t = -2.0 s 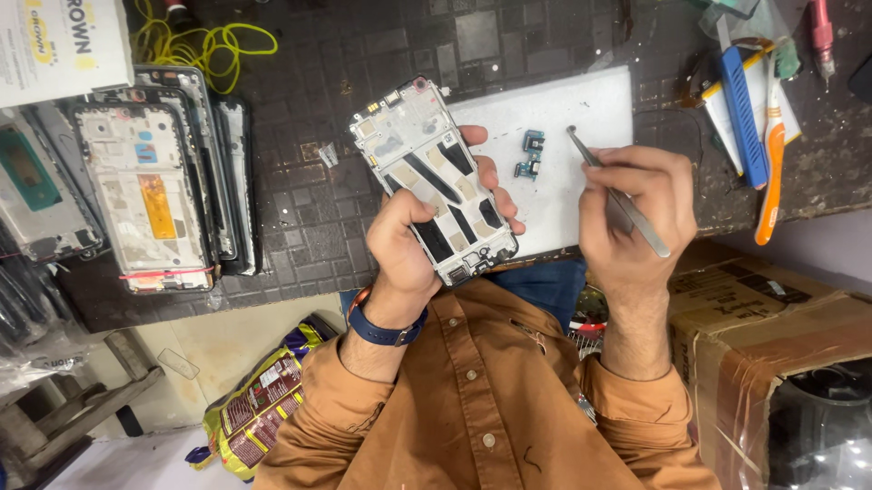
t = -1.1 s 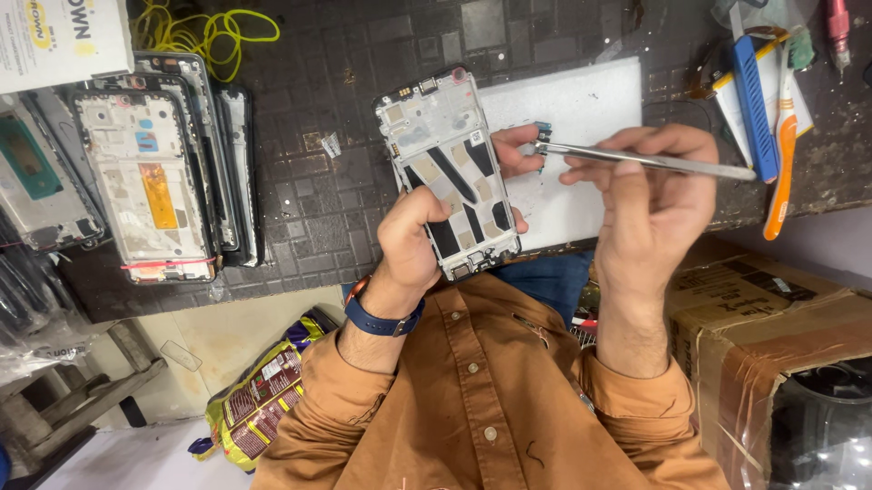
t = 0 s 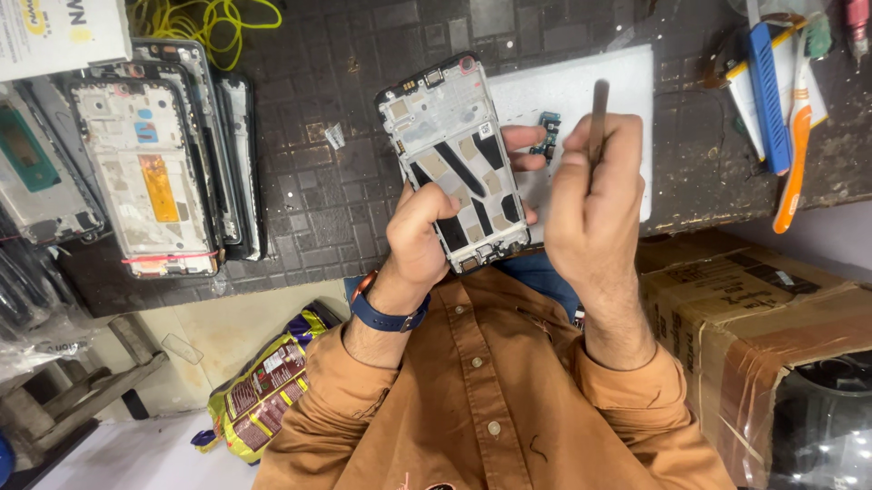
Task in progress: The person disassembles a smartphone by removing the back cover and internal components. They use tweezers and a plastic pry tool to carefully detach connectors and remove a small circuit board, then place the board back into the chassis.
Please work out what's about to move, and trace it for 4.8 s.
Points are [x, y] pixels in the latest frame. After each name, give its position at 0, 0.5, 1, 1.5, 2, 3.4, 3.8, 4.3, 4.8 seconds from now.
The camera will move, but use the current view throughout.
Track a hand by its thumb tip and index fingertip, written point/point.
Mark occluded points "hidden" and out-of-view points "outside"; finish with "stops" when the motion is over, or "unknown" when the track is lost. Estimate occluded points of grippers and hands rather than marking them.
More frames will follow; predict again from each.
silver and black phone chassis: [452, 163] [454, 167] [454, 168] [455, 166] [462, 169] [434, 164] [429, 163] [427, 186] [440, 182]
metal tweezers: [597, 129] [605, 149] [595, 157] [615, 154] [635, 151] [655, 275] [583, 274] [597, 298] [626, 297]
tiny silver phone component: hidden hidden hidden [541, 143] [571, 138] [573, 118] stops
left hand: [450, 202]/[515, 127] [445, 205]/[515, 145] [446, 197]/[513, 133] [450, 199]/[514, 127] [458, 205]/[517, 134] [414, 192]/[493, 138] [416, 197]/[485, 142] [454, 220]/[465, 156] [470, 206]/[471, 153]
right hand: [577, 158]/[572, 152] [535, 157]/[550, 139] [540, 153]/[553, 135] [548, 148]/[557, 135] [583, 131]/[588, 137] [618, 282]/[634, 262] [539, 275]/[573, 266] [560, 276]/[593, 272] [586, 274]/[624, 281]

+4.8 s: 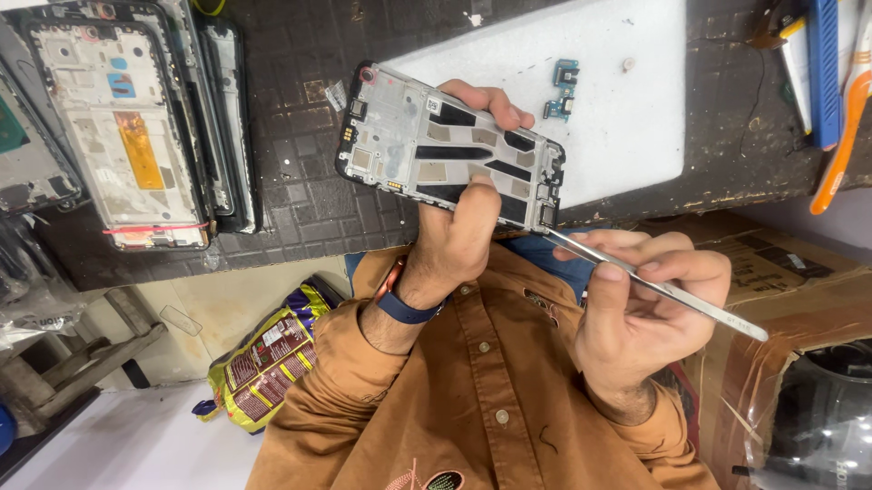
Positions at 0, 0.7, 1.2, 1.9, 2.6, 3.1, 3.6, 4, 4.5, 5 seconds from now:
silver and black phone chassis: [451, 148] [454, 155] [447, 158] [448, 160] [440, 169] [443, 173] [438, 172] [434, 175] [433, 179] [441, 147]
metal tweezers: [654, 284] [660, 280] [646, 277] [666, 230] [597, 285] [634, 268] [590, 280] [604, 276] [622, 263] [686, 237]
left hand: [483, 177]/[489, 115] [490, 181]/[486, 116] [483, 177]/[478, 115] [486, 178]/[479, 120] [482, 168]/[464, 120] [484, 168]/[463, 122] [481, 162]/[460, 125] [480, 166]/[459, 126] [478, 178]/[457, 127] [451, 160]/[512, 85]
right hand: [611, 257]/[653, 267] [611, 239]/[658, 251] [598, 234]/[645, 253] [601, 209]/[642, 219] [558, 242]/[605, 265] [584, 225]/[629, 245] [554, 233]/[596, 254] [564, 225]/[608, 247] [571, 227]/[618, 243] [645, 205]/[676, 210]

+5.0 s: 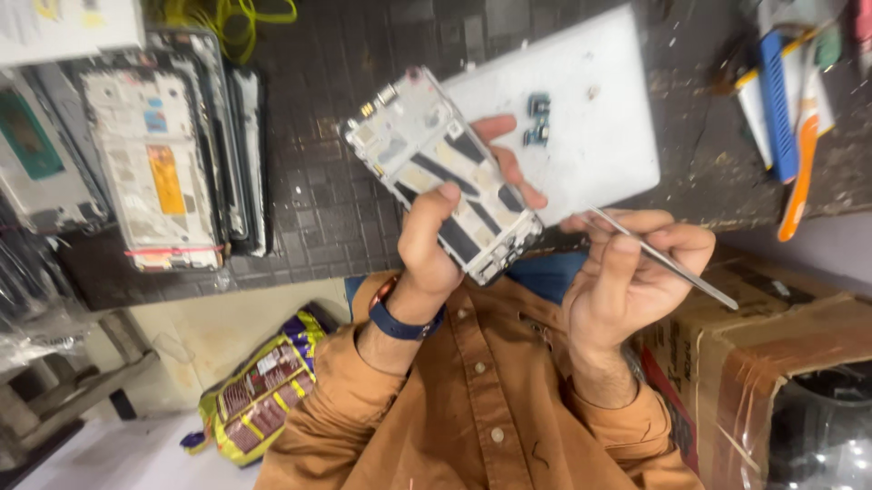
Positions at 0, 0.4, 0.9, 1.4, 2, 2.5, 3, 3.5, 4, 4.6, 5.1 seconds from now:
silver and black phone chassis: [443, 177] [454, 173] [450, 152] [536, 103] [611, 54] [595, 39] [623, 71] [554, 43] [555, 47] [558, 48] [545, 57]
metal tweezers: [664, 259] [686, 233] [664, 243] [683, 260] [790, 184] [754, 193] [702, 200] [697, 235] [670, 265] [681, 240] [683, 194]
left hand: [453, 189]/[505, 125] [450, 173]/[522, 112] [370, 135]/[513, 81] [461, 44]/[598, 49] [550, 1]/[676, 19] [520, 30]/[648, 17] [546, 88]/[675, 39] [455, 13]/[632, 32] [452, 18]/[630, 53] [458, 29]/[641, 62] [448, 27]/[628, 44]
right hand: [625, 230]/[654, 235] [655, 189]/[681, 200] [638, 210]/[662, 218] [654, 219]/[681, 225] [750, 172]/[753, 147] [699, 186]/[687, 166] [646, 193]/[645, 170] [643, 220]/[663, 198] [612, 225]/[646, 211] [631, 207]/[650, 191] [639, 186]/[629, 181]

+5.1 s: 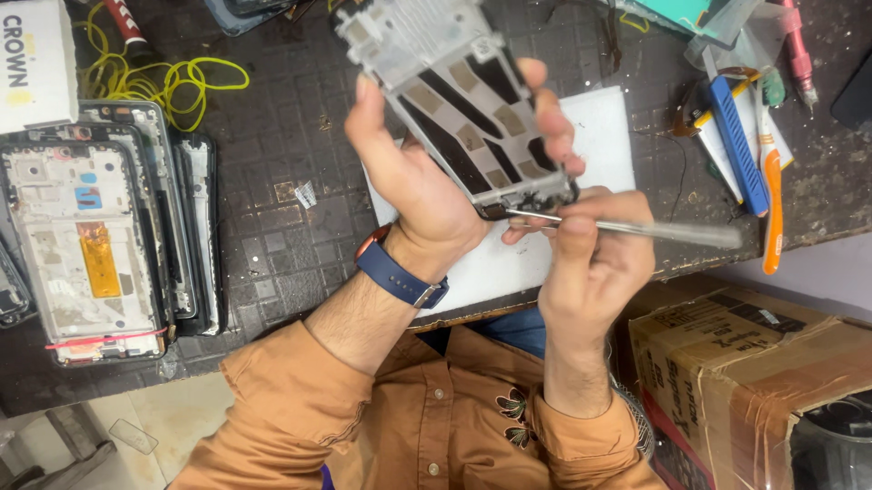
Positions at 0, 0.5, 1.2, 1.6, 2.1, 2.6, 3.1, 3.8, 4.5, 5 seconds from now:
silver and black phone chassis: [456, 102] [478, 98] [489, 107] [494, 111] [486, 110] [474, 106] [441, 87] [436, 81] [466, 88] [481, 93]
metal tweezers: [623, 226] [646, 266] [614, 277] [611, 284] [593, 295] [604, 324] [687, 164] [644, 142] stops
tiny silver phone component: [583, 156] [583, 156] [583, 156] [583, 156] [583, 156] [583, 156] [583, 156] [583, 156] [615, 183] [571, 184]
left hand: [354, 81]/[535, 82] [371, 57]/[543, 39] [394, 60]/[556, 70] [402, 62]/[548, 69] [394, 64]/[536, 71] [374, 56]/[528, 68] [338, 56]/[498, 43] [329, 52]/[496, 39] [370, 47]/[535, 46] [391, 62]/[556, 62]
right hand: [575, 221]/[568, 218] [590, 254]/[604, 226] [550, 246]/[579, 233] [552, 253]/[581, 237] [527, 245]/[557, 236] [553, 289]/[584, 273] [658, 195]/[675, 197] [621, 173]/[634, 155] [617, 186]/[636, 176] [566, 193]/[585, 190]

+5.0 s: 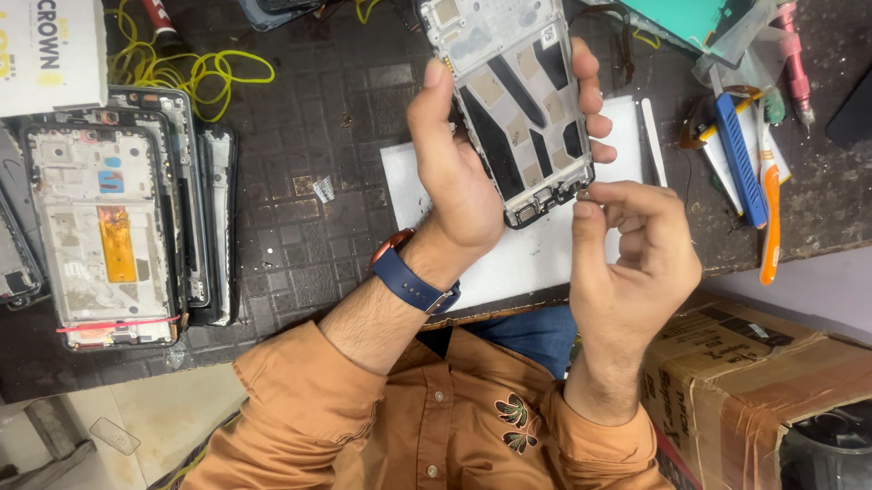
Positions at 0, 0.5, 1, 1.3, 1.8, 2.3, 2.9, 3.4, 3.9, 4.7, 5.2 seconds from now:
silver and black phone chassis: [508, 101] [509, 107] [517, 115] [517, 113] [503, 108] [500, 105] [470, 80] [460, 200] stops
metal tweezers: [657, 155] [657, 155] [657, 155] [657, 155] [657, 155] [657, 155] [657, 155] [657, 155] [657, 155] [645, 171] [708, 180]
tiny silver phone component: [583, 195] [576, 193] [569, 192] [563, 190] hidden hidden hidden hidden hidden hidden hidden
left hand: [426, 68]/[580, 76] [429, 87]/[577, 90] [439, 99]/[584, 93] [441, 98]/[585, 88] [417, 73]/[568, 73] [409, 62]/[563, 69] [373, 37]/[547, 34] [430, 144]/[436, 141] [478, 216]/[402, 153] [461, 300]/[472, 284] [465, 299]/[475, 276]
right hand: [580, 202]/[599, 199] [575, 198]/[589, 197] [567, 193]/[603, 189] [563, 196]/[588, 205] [571, 203]/[593, 203] [582, 220]/[617, 207] [622, 216]/[640, 215] [608, 219]/[622, 218] [602, 222]/[610, 225] [640, 206]/[664, 194] [696, 218]/[706, 205]

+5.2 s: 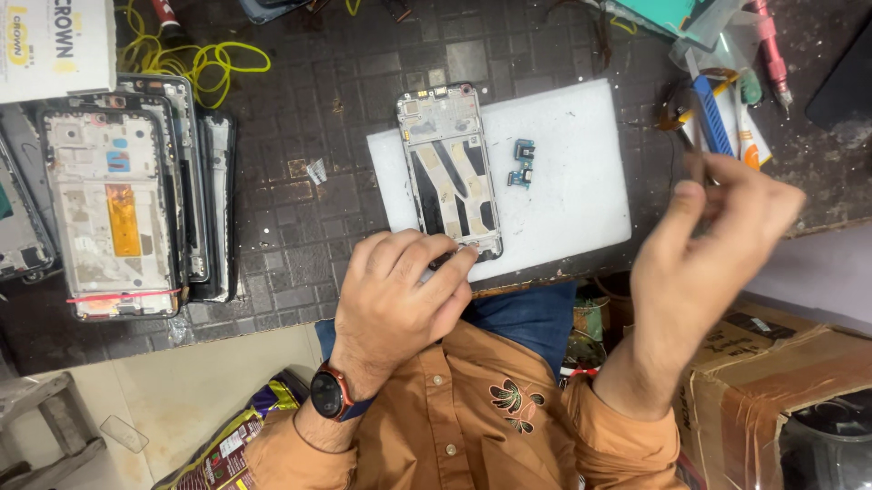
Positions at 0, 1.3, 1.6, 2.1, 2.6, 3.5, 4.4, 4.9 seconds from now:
metal tweezers: [699, 152] [572, 252] [571, 253] [566, 258] [576, 249] [708, 137] [643, 118] [643, 118]
small blue circuit board: [522, 163] [522, 163] [522, 163] [522, 163] [522, 163] [522, 163] [534, 162] [512, 240]
left hand: [461, 274]/[470, 251] [467, 269]/[471, 257] [466, 273]/[470, 259] [466, 274]/[470, 260] [463, 269]/[469, 255] [441, 272]/[444, 246] [421, 289]/[442, 254] [422, 285]/[442, 248]
right hand: [688, 192]/[698, 179] [532, 246]/[552, 240] [532, 248]/[550, 243] [523, 248]/[539, 249] [535, 246]/[553, 244] [677, 198]/[688, 161] [528, 181]/[547, 142] [521, 241]/[527, 225]

